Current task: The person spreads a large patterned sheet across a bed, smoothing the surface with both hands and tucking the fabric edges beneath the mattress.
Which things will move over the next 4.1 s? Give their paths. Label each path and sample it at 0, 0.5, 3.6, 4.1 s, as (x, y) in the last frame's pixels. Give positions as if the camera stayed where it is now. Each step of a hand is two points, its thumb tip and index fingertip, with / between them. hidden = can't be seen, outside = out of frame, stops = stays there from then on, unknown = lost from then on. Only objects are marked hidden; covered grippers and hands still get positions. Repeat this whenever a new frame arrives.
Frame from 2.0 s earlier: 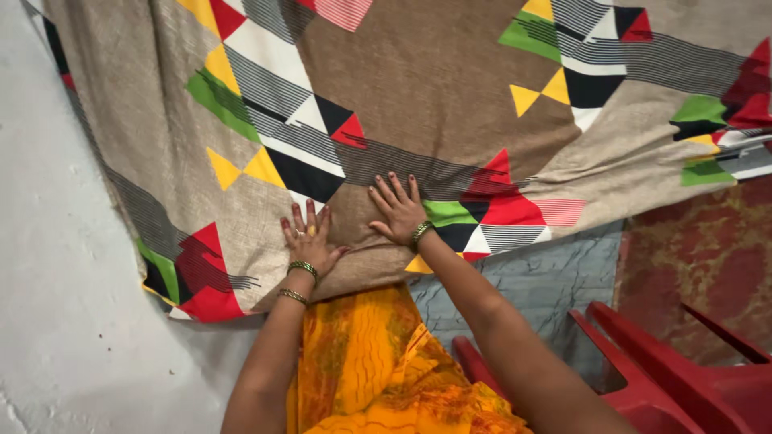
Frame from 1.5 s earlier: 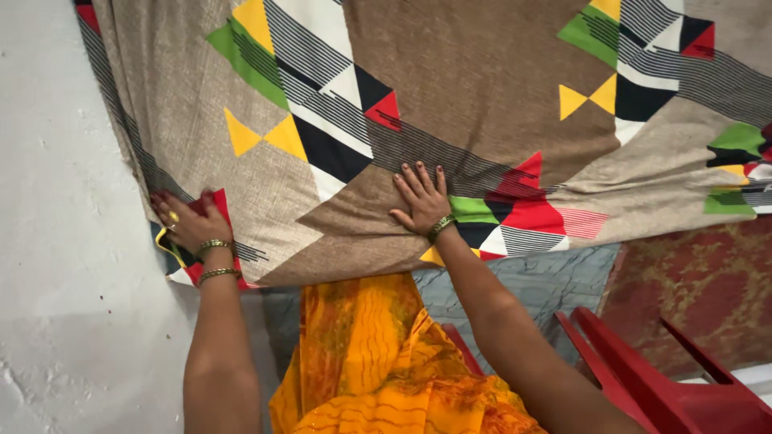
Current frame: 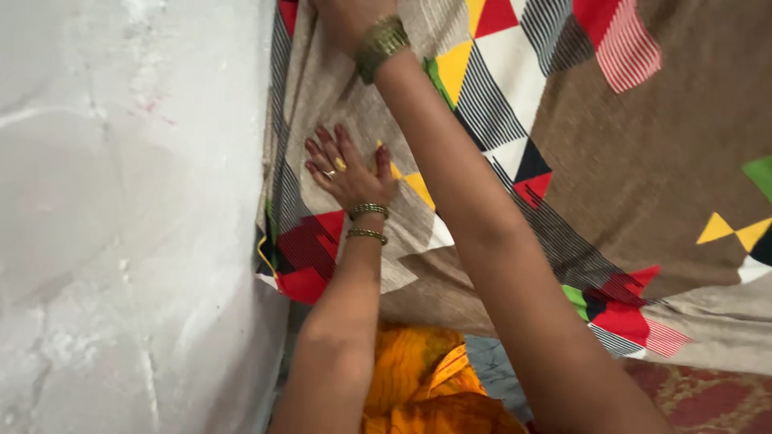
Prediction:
brown geometric patterned bedsheet: (531, 163) (516, 153) (546, 116) (565, 158)

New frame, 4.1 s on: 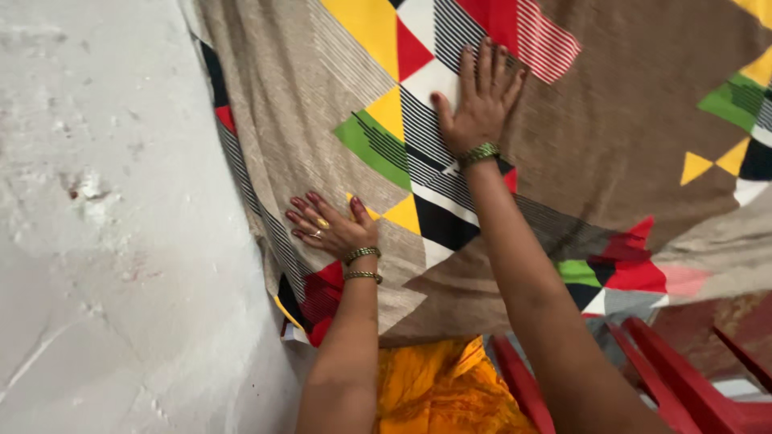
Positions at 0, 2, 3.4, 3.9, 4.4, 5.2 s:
brown geometric patterned bedsheet: (519, 157) (586, 58) (543, 123) (511, 179) (507, 196) (571, 185)
right hand: (437, 90)/(473, 49) (446, 86)/(478, 45) (448, 86)/(483, 44) (444, 208)/(441, 164) (544, 244)/(582, 213) (550, 276)/(575, 228)

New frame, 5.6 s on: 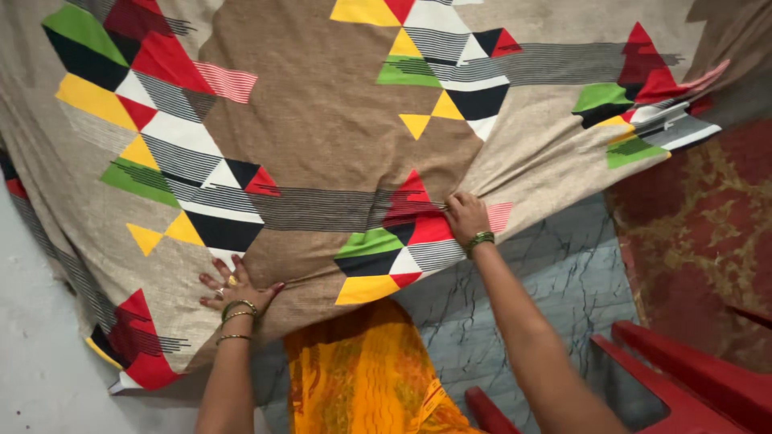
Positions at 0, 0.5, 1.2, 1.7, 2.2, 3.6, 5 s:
brown geometric patterned bedsheet: (326, 145) (337, 163) (360, 154) (365, 130) (368, 119) (392, 113) (434, 82)
left hand: (284, 285)/(233, 254) (397, 261)/(394, 239) (435, 238)/(431, 226) (436, 239)/(430, 227) (436, 238)/(431, 227) (485, 221)/(492, 201) (509, 204)/(491, 165)
right hand: (444, 213)/(447, 202) (470, 215)/(472, 208) (480, 209)/(479, 198) (487, 199)/(485, 192) (518, 191)/(513, 187) (518, 165)/(524, 141) (540, 184)/(568, 130)

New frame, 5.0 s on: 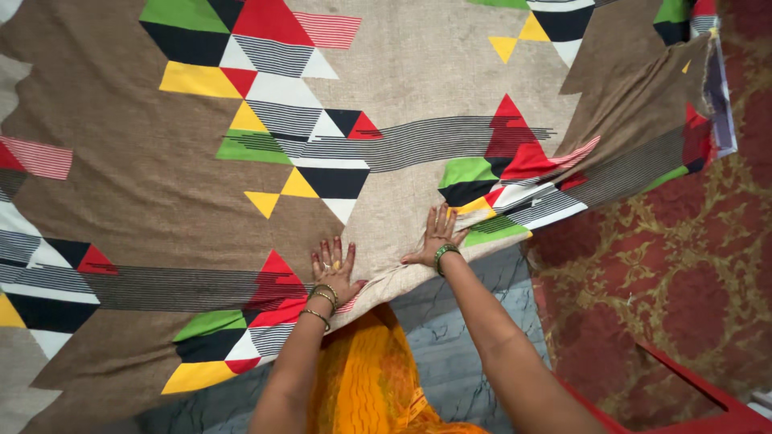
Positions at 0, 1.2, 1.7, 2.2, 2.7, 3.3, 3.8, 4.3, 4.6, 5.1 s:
brown geometric patterned bedsheet: (289, 157) (177, 221) (175, 244) (214, 248) (256, 244) (298, 228) (309, 222) (291, 225) (261, 228) (201, 235)
left hand: (366, 284)/(351, 242) (247, 355)/(248, 348) (239, 365)/(240, 364) (249, 350)/(249, 345) (253, 365)/(251, 359) (276, 354)/(277, 347) (290, 312)/(278, 306) (290, 310)/(279, 300) (253, 317)/(238, 299) (143, 359)/(81, 341)
right hand: (402, 262)/(436, 206) (293, 322)/(310, 284) (296, 345)/(297, 310) (335, 332)/(325, 306) (374, 313)/(371, 305) (400, 322)/(401, 315) (370, 299)/(371, 272) (372, 296)/(371, 268) (371, 294)/(369, 266) (311, 288)/(346, 256)

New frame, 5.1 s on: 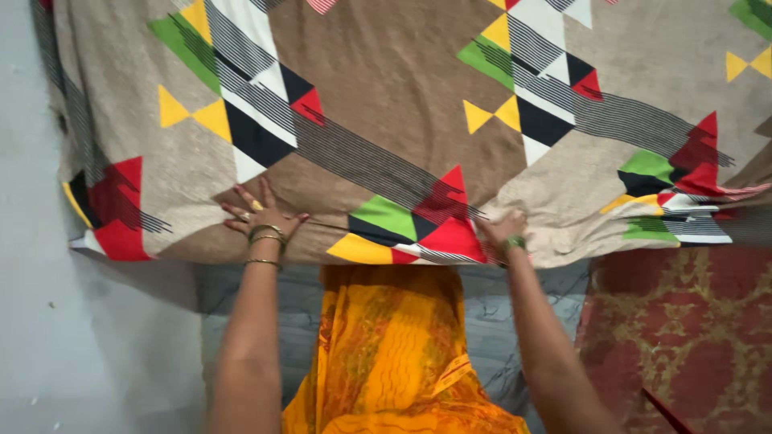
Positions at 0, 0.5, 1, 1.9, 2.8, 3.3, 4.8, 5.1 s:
brown geometric patterned bedsheet: (404, 127) (383, 94) (393, 74) (405, 45) outside outside outside outside
left hand: (308, 218)/(262, 178) (307, 214)/(261, 177) (309, 217)/(260, 177) (312, 216)/(257, 175) (384, 85)/(348, 56) (381, 40)/(347, 3) outside outside
right hand: (470, 216)/(506, 201) (324, 189)/(388, 155) (322, 189)/(388, 156) (320, 178)/(378, 142) outside (404, 2)/outside outside outside

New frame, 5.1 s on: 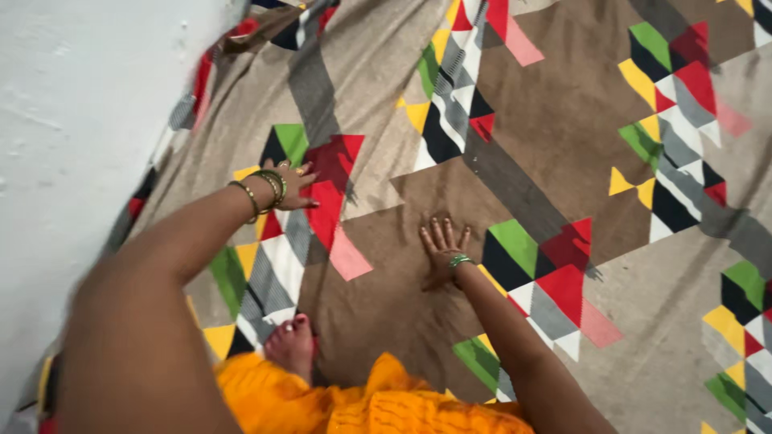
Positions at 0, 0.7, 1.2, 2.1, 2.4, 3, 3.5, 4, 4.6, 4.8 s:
brown geometric patterned bedsheet: (470, 193) (432, 198) (430, 188) (387, 134) (393, 126) (370, 135) (329, 156) (319, 179) (308, 180) (300, 182)
left hand: (318, 207)/(320, 174) (260, 176)/(237, 172) (231, 162)/(226, 164) (154, 218)/(149, 216) (140, 220)/(128, 216) (159, 215)/(135, 211) (155, 223)/(136, 210) (107, 300)/(97, 293) (114, 312)/(90, 313) (115, 317)/(110, 317)
right hand: (424, 293)/(423, 227) (416, 290)/(420, 230) (393, 243)/(411, 222) (263, 85)/(272, 83) (249, 91)/(255, 77) (215, 73)/(213, 62) (199, 186)/(181, 165) (170, 217)/(147, 207) (164, 242)/(142, 225) (161, 242)/(145, 228)

